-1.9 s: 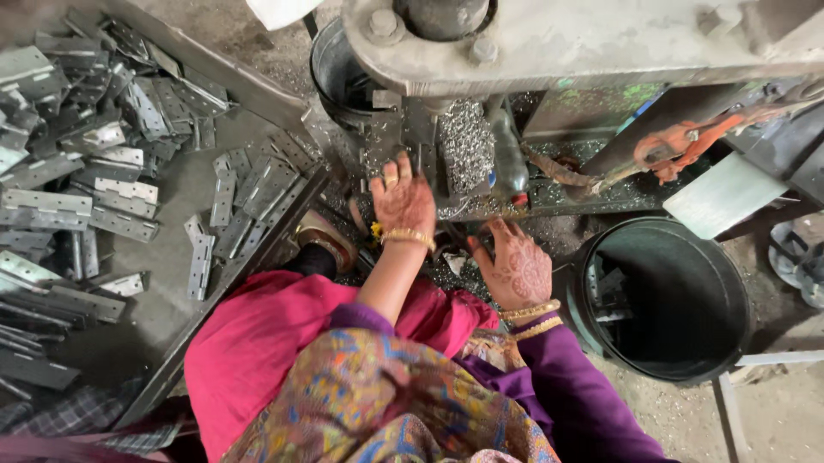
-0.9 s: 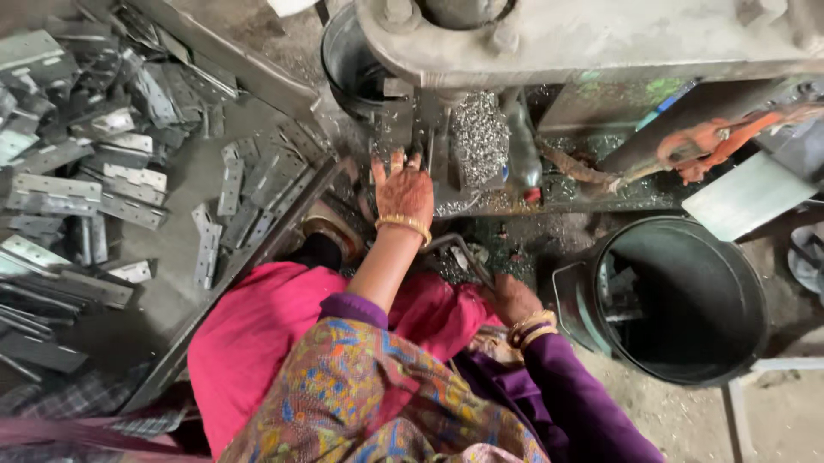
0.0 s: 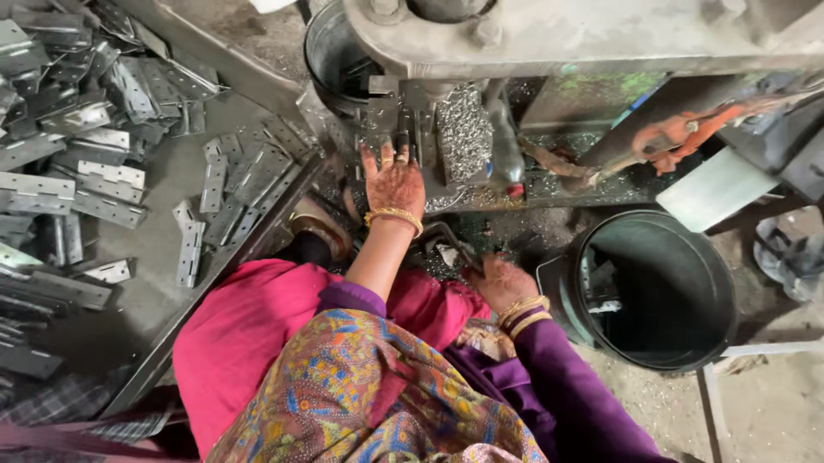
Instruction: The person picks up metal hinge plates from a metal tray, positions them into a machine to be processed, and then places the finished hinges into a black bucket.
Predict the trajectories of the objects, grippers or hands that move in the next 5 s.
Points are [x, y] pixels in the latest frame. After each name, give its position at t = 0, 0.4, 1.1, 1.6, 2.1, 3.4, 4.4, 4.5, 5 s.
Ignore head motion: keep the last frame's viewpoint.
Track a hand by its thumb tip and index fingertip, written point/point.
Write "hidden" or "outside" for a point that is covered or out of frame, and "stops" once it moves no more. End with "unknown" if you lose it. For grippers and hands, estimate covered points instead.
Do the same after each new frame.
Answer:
bent metal lever handle: [465, 255] [458, 260] [462, 256] [464, 250] [459, 241] [460, 259] [468, 242] [461, 232] [475, 225]
left hand: [411, 169]/[406, 154] [403, 169]/[398, 160] [408, 182]/[410, 162] [406, 176]/[403, 160] [407, 181]/[405, 168] [409, 159]/[408, 148] [238, 215]/[213, 193] [255, 207]/[228, 186] [278, 186]/[254, 168]
right hand: [463, 273]/[475, 272] [457, 270]/[475, 272] [464, 269]/[483, 269] [464, 272]/[479, 269] [456, 262]/[481, 255] [455, 285]/[473, 288] [495, 221]/[501, 222] [498, 210]/[501, 214] [511, 204]/[515, 208]

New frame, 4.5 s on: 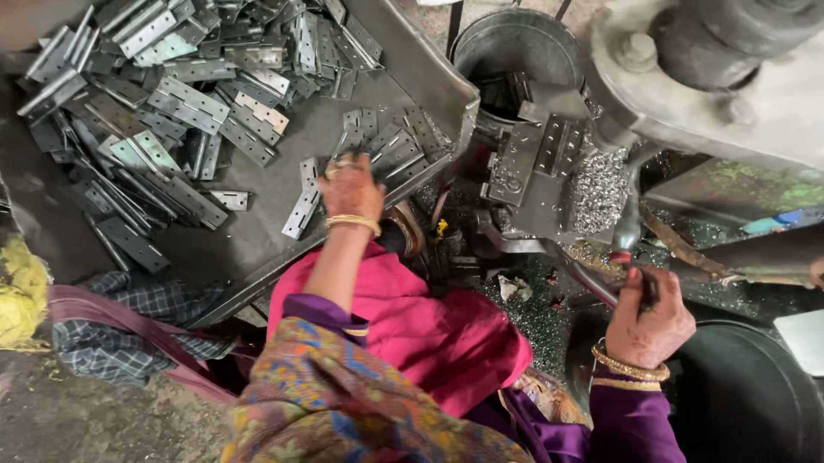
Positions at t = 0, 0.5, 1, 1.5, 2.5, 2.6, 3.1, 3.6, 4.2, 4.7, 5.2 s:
bent metal lever handle: [585, 278] [597, 276] [597, 274] [579, 272] [545, 295] [550, 296] [550, 300] [552, 295] [548, 297] [555, 293] [559, 288]
steel hinge plate: [391, 152] [400, 144] [405, 149] [388, 151] [556, 155] [558, 164] [558, 164] [561, 147] [556, 151] [555, 144] [553, 154]
left hand: [378, 186]/[361, 160] [404, 173]/[388, 150] [405, 165]/[406, 157] [386, 181]/[380, 158] [541, 201]/[539, 185] [536, 204]/[536, 193] [532, 207]/[531, 194] [543, 186]/[537, 172] [534, 189]/[537, 174] [534, 190]/[538, 173] [536, 202]/[539, 182]
right hand: [636, 270]/[637, 275] [649, 268]/[650, 273] [654, 269]/[656, 276] [632, 276]/[635, 278] [545, 324]/[558, 315] [546, 320]/[559, 319] [538, 328]/[546, 329] [540, 326]/[553, 330] [545, 321]/[559, 318] [550, 319]/[567, 313] [556, 315]/[569, 315]

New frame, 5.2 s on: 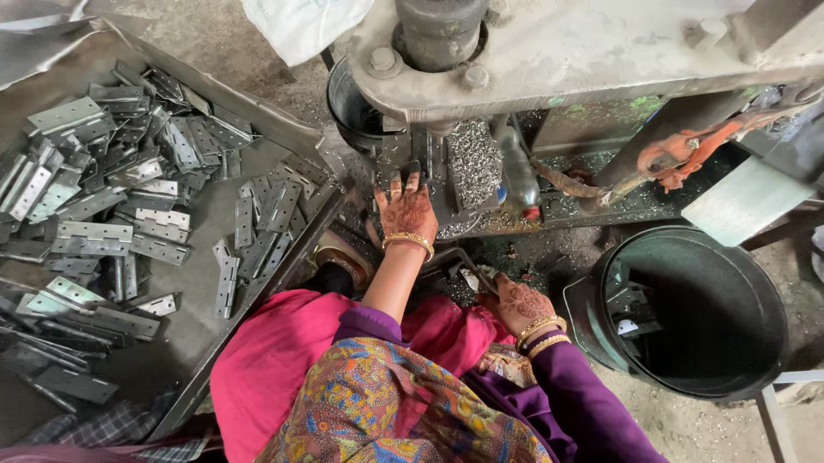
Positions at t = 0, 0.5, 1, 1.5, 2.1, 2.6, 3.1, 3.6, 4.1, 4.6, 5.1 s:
bent metal lever handle: [475, 270] [478, 274] [479, 291] [475, 251] [469, 239] [466, 240] [459, 257] [476, 286] [475, 271] [478, 288] [480, 283]
steel hinge plate: hidden hidden hidden hidden hidden [405, 177] [406, 186] [415, 178] [418, 168] [419, 162] [421, 154]
left hand: [424, 203]/[422, 184] [424, 202]/[420, 177] [425, 189]/[424, 167] [398, 180]/[381, 157] [421, 247]/[422, 213] [406, 203]/[403, 191] [402, 206]/[401, 195] [422, 209]/[421, 196] [424, 200]/[422, 191] [425, 196]/[425, 181] [423, 190]/[422, 177]
right hand: [478, 296]/[496, 291] [483, 295]/[497, 289] [488, 317]/[499, 308] [480, 259]/[495, 241] [478, 256]/[496, 243] [463, 260]/[478, 244] [452, 265]/[473, 246] [482, 300]/[494, 297] [482, 301]/[496, 305] [484, 305]/[499, 311] [481, 305]/[497, 305]

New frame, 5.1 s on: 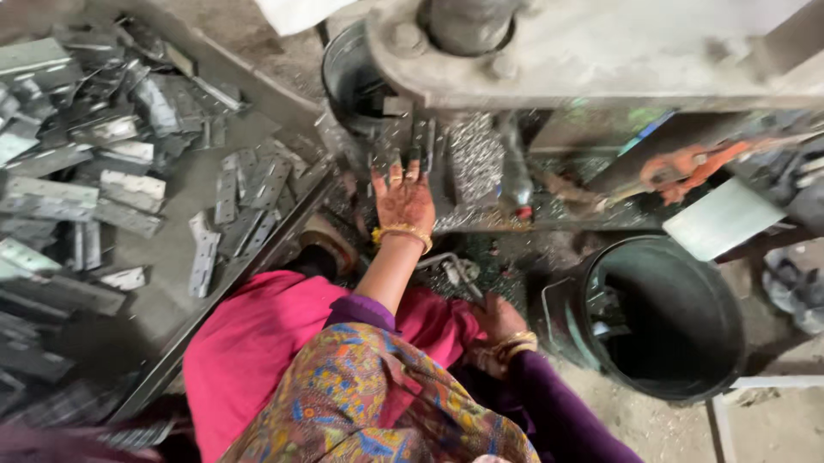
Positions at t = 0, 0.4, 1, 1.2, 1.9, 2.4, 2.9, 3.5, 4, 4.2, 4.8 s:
bent metal lever handle: [466, 280] [463, 287] [456, 258] [459, 268] [471, 256] [471, 268] [467, 277] [466, 267] [466, 281] [469, 281] [475, 263]
steel hinge plate: [422, 147] [405, 143] [414, 144] [414, 144] [414, 144] hidden hidden hidden hidden hidden hidden
steel hinge plate: hidden hidden [266, 175] [270, 182] [413, 188] [424, 157] [418, 154] [418, 136] [414, 130] [418, 137] [423, 142]
left hand: [419, 183]/[417, 170] [425, 172]/[421, 160] [274, 196]/[276, 200] [275, 193]/[279, 199] [424, 211]/[420, 205] [429, 198]/[424, 188] [422, 202]/[418, 188] [420, 179]/[416, 170] [421, 166]/[418, 155] [422, 175]/[422, 159] [453, 184]/[449, 174]
right hand: [466, 303]/[481, 304] [464, 314]/[473, 308] [472, 253]/[485, 244] [475, 255]/[488, 251] [473, 247]/[490, 233] [473, 296]/[484, 292] [472, 295]/[486, 295] [471, 296]/[486, 298] [471, 299]/[484, 298] [470, 300]/[486, 295] [484, 249]/[493, 245]

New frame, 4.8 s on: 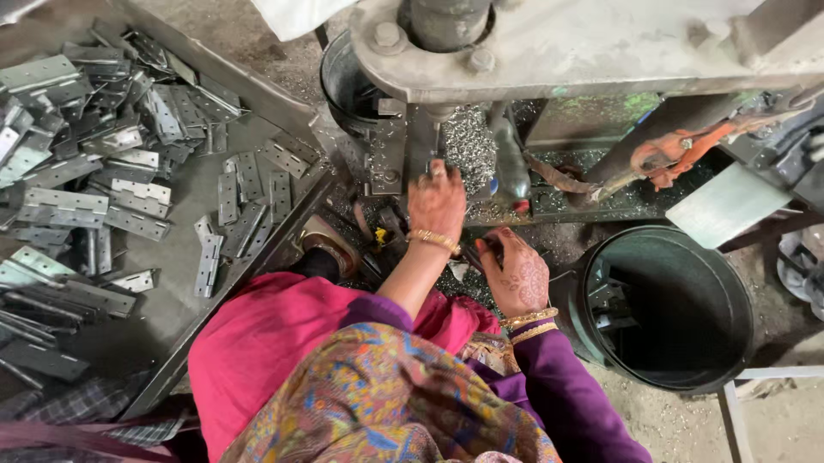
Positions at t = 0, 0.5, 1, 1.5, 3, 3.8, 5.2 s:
bent metal lever handle: [472, 256] [466, 251] [467, 250] [463, 246] [466, 267] [467, 280] [467, 265]
steel hinge plate: [440, 167] [434, 184] [433, 185] [424, 178] [417, 155] [417, 142] [414, 138]
left hand: [452, 180]/[448, 170] [444, 207]/[423, 184] [421, 194]/[419, 175] [428, 206]/[421, 199] [420, 190]/[419, 179] [421, 182]/[420, 169] [337, 204]/[333, 183]
right hand: [480, 242]/[490, 238] [481, 244]/[491, 240] [483, 245]/[493, 242] [477, 254]/[492, 241] [466, 285]/[482, 287] [471, 302]/[482, 297] [481, 286]/[497, 271]

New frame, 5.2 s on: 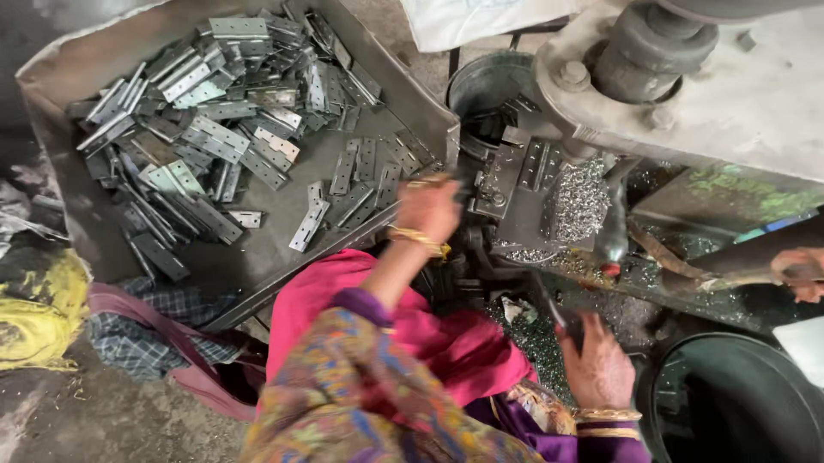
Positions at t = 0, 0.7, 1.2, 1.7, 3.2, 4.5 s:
bent metal lever handle: [550, 305] [584, 290] [580, 287] [576, 289] hidden [541, 304]
steel hinge plate: [345, 167] [368, 154] [376, 147] [379, 186] [578, 282] [539, 178]
left hand: [450, 204]/[453, 184] [371, 166]/[367, 167] [358, 166]/[355, 155] [367, 185]/[363, 185] [559, 291]/[566, 272] [522, 226]/[521, 216]
right hand: [559, 330]/[578, 323] [616, 283]/[623, 292] [601, 294]/[624, 282] [599, 294]/[621, 283] [576, 310]/[597, 276] [541, 329]/[555, 336]

